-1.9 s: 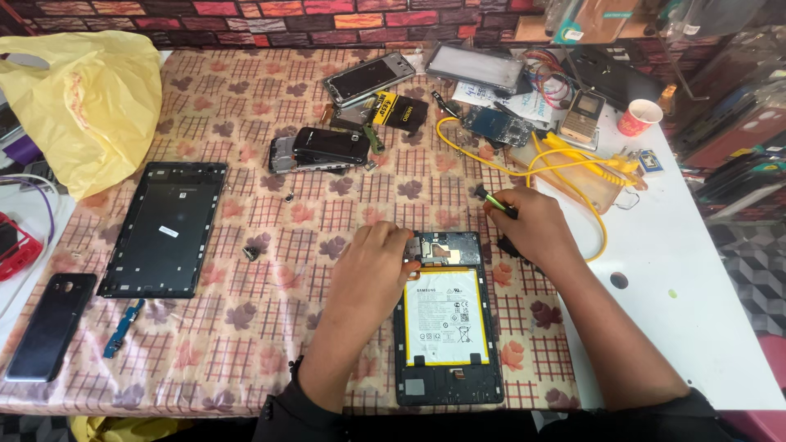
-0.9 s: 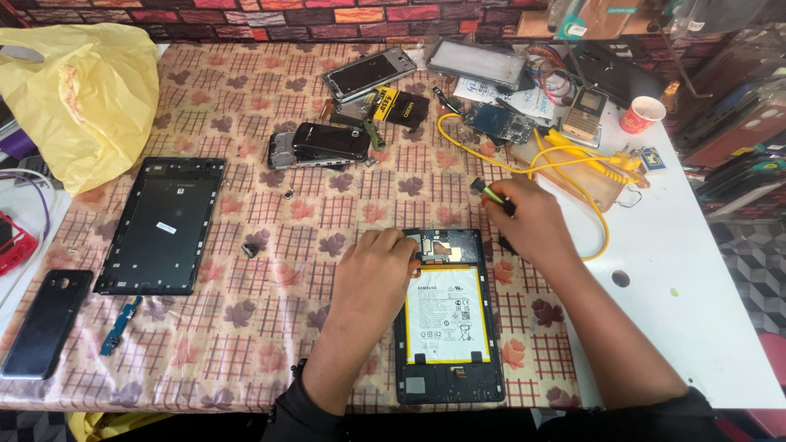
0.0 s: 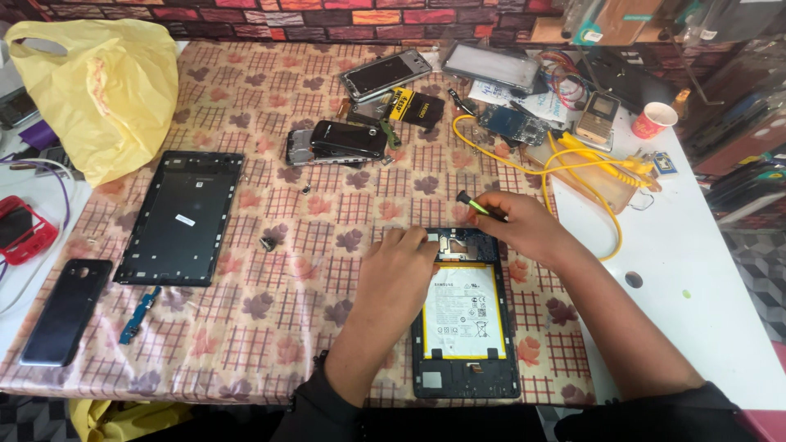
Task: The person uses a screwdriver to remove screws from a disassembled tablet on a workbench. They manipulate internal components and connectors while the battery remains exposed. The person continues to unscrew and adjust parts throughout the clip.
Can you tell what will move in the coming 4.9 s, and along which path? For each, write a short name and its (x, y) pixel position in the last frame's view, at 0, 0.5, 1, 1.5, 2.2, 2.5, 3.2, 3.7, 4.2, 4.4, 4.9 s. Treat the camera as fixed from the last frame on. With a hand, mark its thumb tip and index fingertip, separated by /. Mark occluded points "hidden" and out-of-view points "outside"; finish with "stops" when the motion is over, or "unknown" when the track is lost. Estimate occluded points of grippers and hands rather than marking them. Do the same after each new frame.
black and green screwdriver: (486, 211) (459, 218) (457, 219) (458, 217) (454, 210) (460, 209) (480, 198) (475, 205) (470, 208) stops
left hand: (434, 268)/(433, 255) (429, 265)/(429, 256) (430, 270)/(429, 255) (431, 269)/(428, 258) (431, 270)/(429, 256) (431, 270)/(429, 255) (433, 269)/(433, 254) (436, 272)/(435, 254) (429, 262)/(432, 253) (431, 256)/(431, 253) (464, 224)/(462, 207)
right hand: (473, 221)/(473, 222) (452, 231)/(449, 224) (451, 231)/(446, 223) (452, 235)/(446, 229) (451, 232)/(447, 226) (453, 230)/(447, 224) (481, 199)/(487, 194) (477, 204)/(482, 201) (469, 212)/(475, 201) (466, 210)/(474, 193) (463, 212)/(484, 175)

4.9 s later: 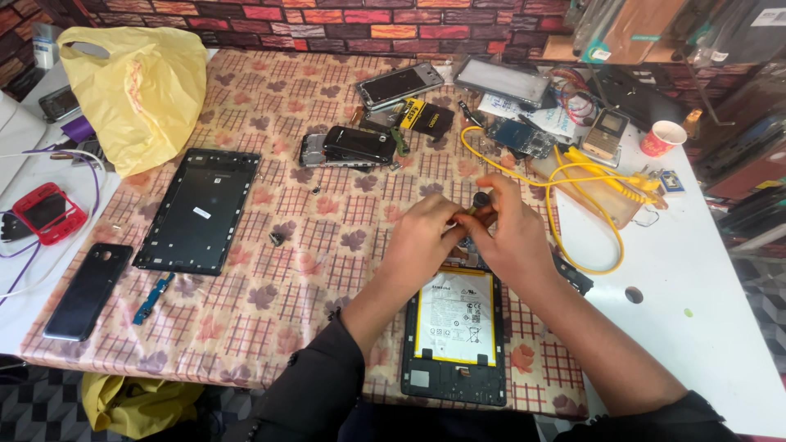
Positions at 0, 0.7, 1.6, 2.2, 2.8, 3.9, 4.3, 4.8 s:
right hand: (462, 218)/(484, 183) (467, 216)/(474, 200) (460, 218)/(476, 206) (471, 220)/(478, 202) (474, 216)/(472, 196) (469, 216)/(469, 194) (470, 218)/(458, 190) (465, 223)/(457, 197)

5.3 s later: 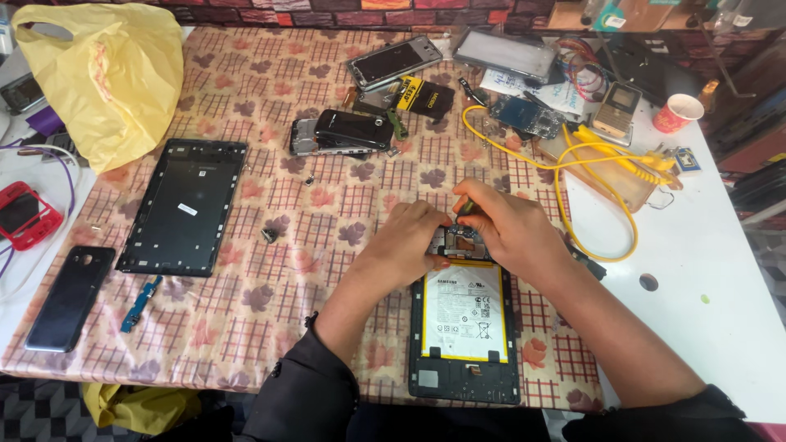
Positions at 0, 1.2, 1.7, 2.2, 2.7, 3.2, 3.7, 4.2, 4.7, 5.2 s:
black and green screwdriver: (463, 207) (469, 207) (463, 211) (466, 209) (469, 203) (462, 212) (461, 207) (457, 204) (464, 205) (500, 191)
left hand: (443, 269)/(447, 223) (463, 226)/(462, 213) (445, 245)/(448, 221) (445, 245)/(448, 220) (461, 221)/(458, 206) (455, 293)/(442, 270) (490, 332)/(450, 254) (491, 327)/(452, 258) stops
right hand: (465, 220)/(463, 188) (479, 212)/(462, 178) (465, 224)/(457, 192) (461, 212)/(466, 176) (468, 217)/(466, 174) (459, 228)/(457, 194) (459, 221)/(462, 181) (455, 219)/(458, 178) (455, 214)/(477, 170) (490, 202)/(519, 163)

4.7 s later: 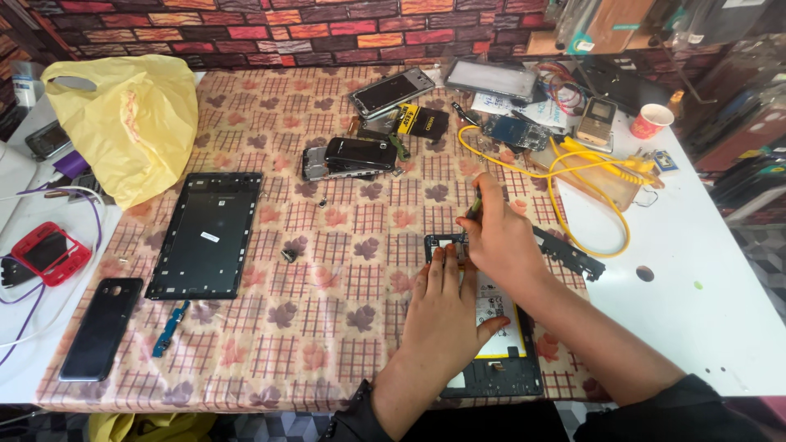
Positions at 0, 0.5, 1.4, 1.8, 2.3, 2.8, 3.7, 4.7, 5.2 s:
black and green screwdriver: (474, 210) (505, 196) (486, 207) (481, 211) (467, 206) (473, 208) (489, 208) (486, 210) (477, 212)
right hand: (466, 220)/(484, 178) (497, 207)/(521, 170) (478, 222)/(489, 184) (475, 225)/(481, 190) (461, 223)/(463, 180) (461, 218)/(474, 176) (479, 219)/(492, 185) (475, 223)/(486, 190) (470, 225)/(480, 188)

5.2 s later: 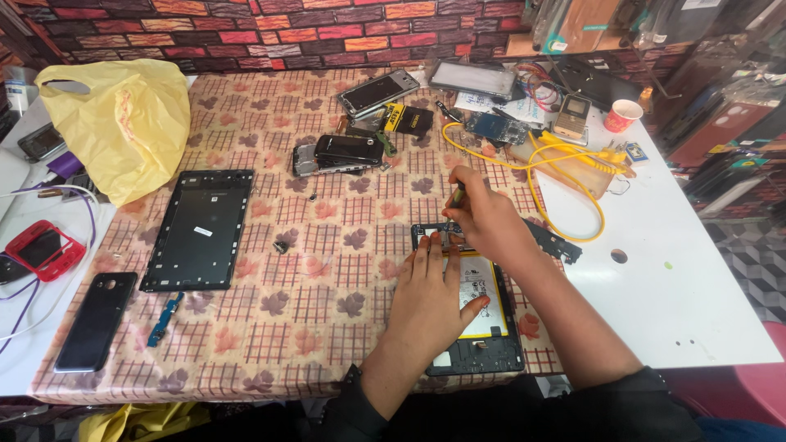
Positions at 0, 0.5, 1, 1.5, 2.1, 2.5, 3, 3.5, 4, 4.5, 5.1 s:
black and green screwdriver: (456, 200) (453, 197) (489, 195) (473, 199) (470, 200) (453, 198) (452, 197) (571, 162) (510, 186) (495, 205) (493, 204)
left hand: (486, 299)/(451, 245) (485, 302)/(451, 246) (485, 300)/(452, 248) (485, 300)/(453, 247) (487, 300)/(453, 251) (486, 298)/(452, 247) (485, 299)/(453, 250) (484, 298)/(454, 247) (475, 290)/(450, 245) (472, 285)/(452, 249) (470, 283)/(452, 252)
right hand: (449, 213)/(457, 177) (440, 206)/(457, 163) (474, 191)/(508, 170) (459, 209)/(480, 180) (458, 209)/(476, 180) (451, 213)/(453, 181) (441, 206)/(461, 172) (562, 162)/(574, 147) (503, 196)/(505, 190) (492, 212)/(494, 206) (494, 210)/(499, 205)

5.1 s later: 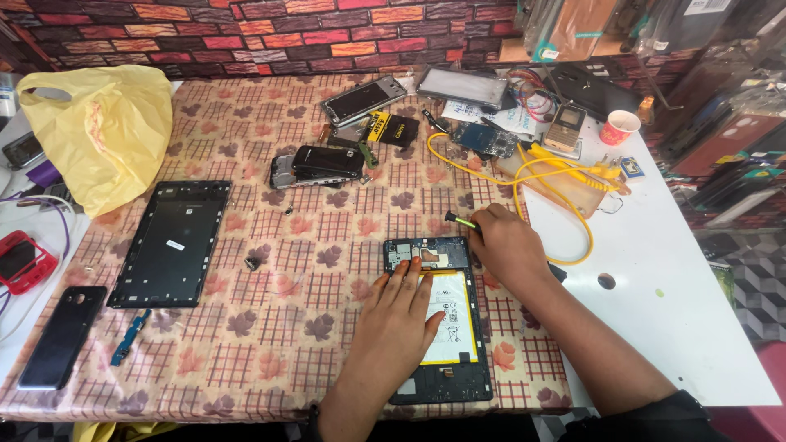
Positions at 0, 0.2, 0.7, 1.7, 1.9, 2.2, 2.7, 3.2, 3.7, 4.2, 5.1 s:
black and green screwdriver: (473, 226) (478, 222) (477, 224) (451, 243) (458, 237) (454, 245) (457, 244) (457, 243) (460, 241) (469, 234) (472, 231)
left hand: (440, 313)/(424, 279) (441, 314)/(424, 281) (435, 311)/(403, 263) (437, 315)/(406, 267) (437, 312)/(407, 268) (433, 310)/(407, 267) (431, 320)/(401, 278) (418, 294)/(382, 252) (397, 281)/(381, 250) (416, 298)/(417, 270) (422, 284)/(428, 255)
right hand: (473, 232)/(479, 227) (474, 230)/(481, 222) (473, 234)/(475, 222) (443, 256)/(437, 240) (451, 252)/(445, 246) (445, 258)/(444, 249) (449, 257)/(445, 249) (448, 256)/(444, 251) (452, 255)/(447, 251) (463, 246)/(456, 241) (462, 242)/(455, 235)

